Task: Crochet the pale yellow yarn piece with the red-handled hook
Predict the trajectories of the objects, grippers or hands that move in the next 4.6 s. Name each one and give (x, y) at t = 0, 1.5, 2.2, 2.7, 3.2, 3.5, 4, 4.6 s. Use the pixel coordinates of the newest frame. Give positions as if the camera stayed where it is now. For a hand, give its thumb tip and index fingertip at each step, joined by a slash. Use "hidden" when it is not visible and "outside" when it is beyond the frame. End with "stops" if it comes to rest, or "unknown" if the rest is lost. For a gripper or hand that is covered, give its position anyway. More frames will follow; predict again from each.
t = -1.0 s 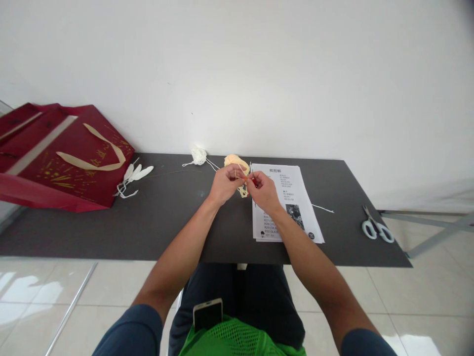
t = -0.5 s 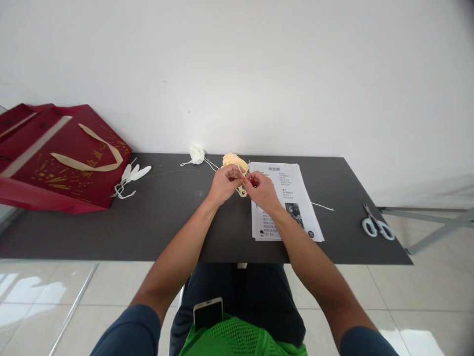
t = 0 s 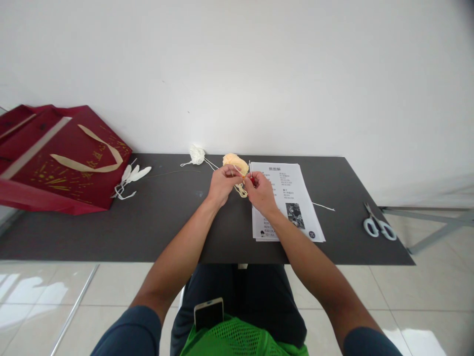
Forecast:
orange stitch marker: hidden hidden hidden (243, 182) (243, 181) (242, 182) (240, 186) (235, 203)

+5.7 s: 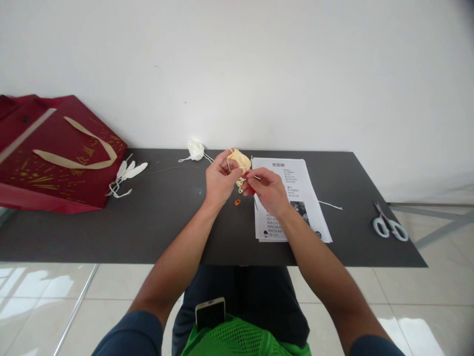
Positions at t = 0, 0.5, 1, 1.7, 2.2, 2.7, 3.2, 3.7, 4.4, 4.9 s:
red-handled crochet hook: (256, 178) (261, 175) (261, 178) (264, 173) (273, 173) (276, 174) (270, 170) (275, 173) (276, 176) (271, 182)
left hand: (243, 169)/(235, 151) (243, 169)/(235, 149) (244, 168)/(229, 147) (245, 170)/(231, 147) (244, 172)/(229, 146) (244, 170)/(228, 145) (246, 171)/(232, 146) (243, 170)/(230, 145) (242, 169)/(228, 145) (241, 168)/(224, 148)
right hand: (248, 178)/(248, 177) (253, 180)/(252, 169) (251, 175)/(252, 170) (254, 171)/(254, 168) (264, 171)/(265, 170) (266, 171)/(268, 170) (265, 168)/(264, 167) (267, 171)/(268, 169) (265, 174)/(269, 172) (256, 179)/(259, 175)

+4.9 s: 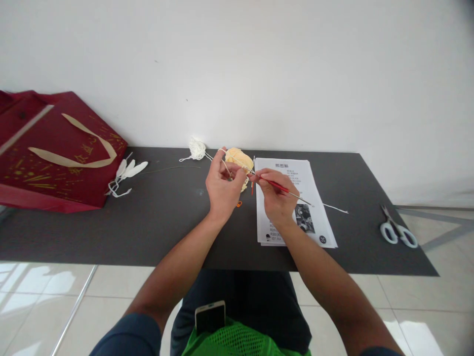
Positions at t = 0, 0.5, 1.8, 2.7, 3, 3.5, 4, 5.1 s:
red-handled crochet hook: (276, 185) (266, 194) (284, 175) (284, 174) (279, 172) (274, 169) (273, 169) (278, 173)
left hand: (243, 169)/(226, 148) (247, 168)/(234, 153) (249, 176)/(238, 147) (245, 183)/(253, 158) (244, 181)/(252, 157) (249, 175)/(247, 160) (250, 175)/(242, 155) (243, 186)/(252, 165)
right hand: (259, 181)/(263, 177) (254, 187)/(251, 179) (267, 173)/(275, 172) (272, 176)/(278, 173) (268, 174)/(273, 171) (267, 167)/(268, 170) (267, 166)/(267, 167) (269, 175)/(272, 172)

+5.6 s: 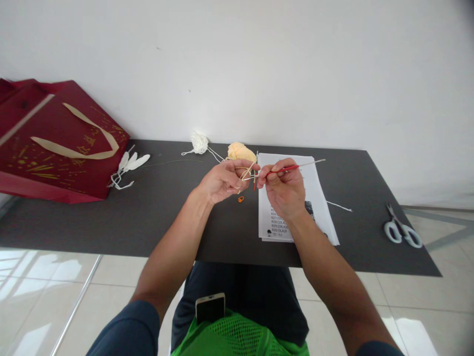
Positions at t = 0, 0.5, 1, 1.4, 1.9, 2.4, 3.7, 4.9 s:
red-handled crochet hook: (284, 169) (284, 169) (277, 167) stops
pale yellow crochet piece: (244, 181) (244, 181) (248, 173) (252, 170) (252, 171) (253, 172) (256, 170) (257, 171)
left hand: (240, 186)/(258, 169) (238, 186)/(257, 172) (252, 173)/(250, 159) (255, 171)/(252, 155) (253, 172)/(251, 156) (255, 171)/(243, 140) (260, 172)/(248, 153) (260, 171)/(250, 153)
right hand: (273, 174)/(275, 171) (274, 172)/(275, 171) (270, 165)/(274, 166) (267, 163)/(269, 166) (268, 161)/(269, 165) (266, 162)/(268, 167) (260, 168)/(266, 165) (261, 167)/(266, 165)

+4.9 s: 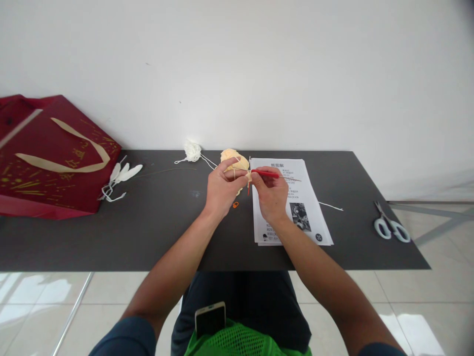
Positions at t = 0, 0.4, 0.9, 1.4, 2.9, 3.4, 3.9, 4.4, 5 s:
red-handled crochet hook: (265, 173) (267, 174) (268, 174) (266, 172) (265, 174) (266, 179) (261, 194) (271, 171) (280, 170)
left hand: (251, 177)/(241, 159) (253, 179)/(241, 160) (251, 180)/(241, 162) (252, 180)/(244, 161) (252, 175)/(230, 146) (249, 172)/(226, 144) (245, 169)/(228, 150) (247, 173)/(229, 148) (245, 174)/(229, 147)
right hand: (252, 173)/(257, 170) (254, 174)/(259, 171) (255, 174)/(262, 172) (256, 173)/(262, 171) (256, 173)/(258, 172) (253, 177)/(256, 171) (247, 186)/(245, 177) (260, 171)/(263, 168) (267, 171)/(272, 170)

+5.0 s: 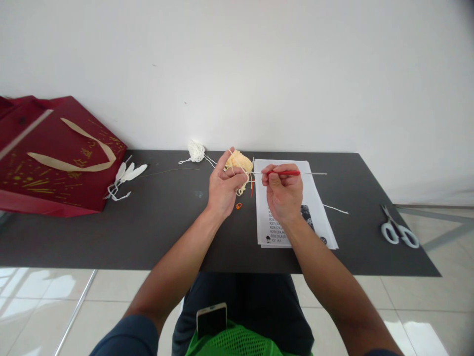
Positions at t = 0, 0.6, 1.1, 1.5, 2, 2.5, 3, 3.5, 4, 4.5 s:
red-handled crochet hook: (284, 172) (283, 172) (272, 172) (271, 172) (272, 172) (273, 173) (283, 173) (287, 176) (282, 189) (267, 204)
left hand: (249, 176)/(234, 148) (244, 181)/(243, 155) (249, 180)/(249, 161) (251, 178)/(239, 147) (256, 175)/(239, 150) (255, 178)/(239, 151) (250, 177)/(236, 151) (248, 177)/(235, 152) (246, 177)/(235, 155) (244, 174)/(230, 158)
right hand: (271, 172)/(277, 171) (273, 174)/(278, 172) (265, 171)/(266, 170) (264, 170)/(264, 169) (265, 171)/(266, 170) (265, 171)/(267, 172) (271, 172)/(277, 172) (272, 175)/(278, 174) (265, 185)/(271, 183) (252, 195)/(248, 192)

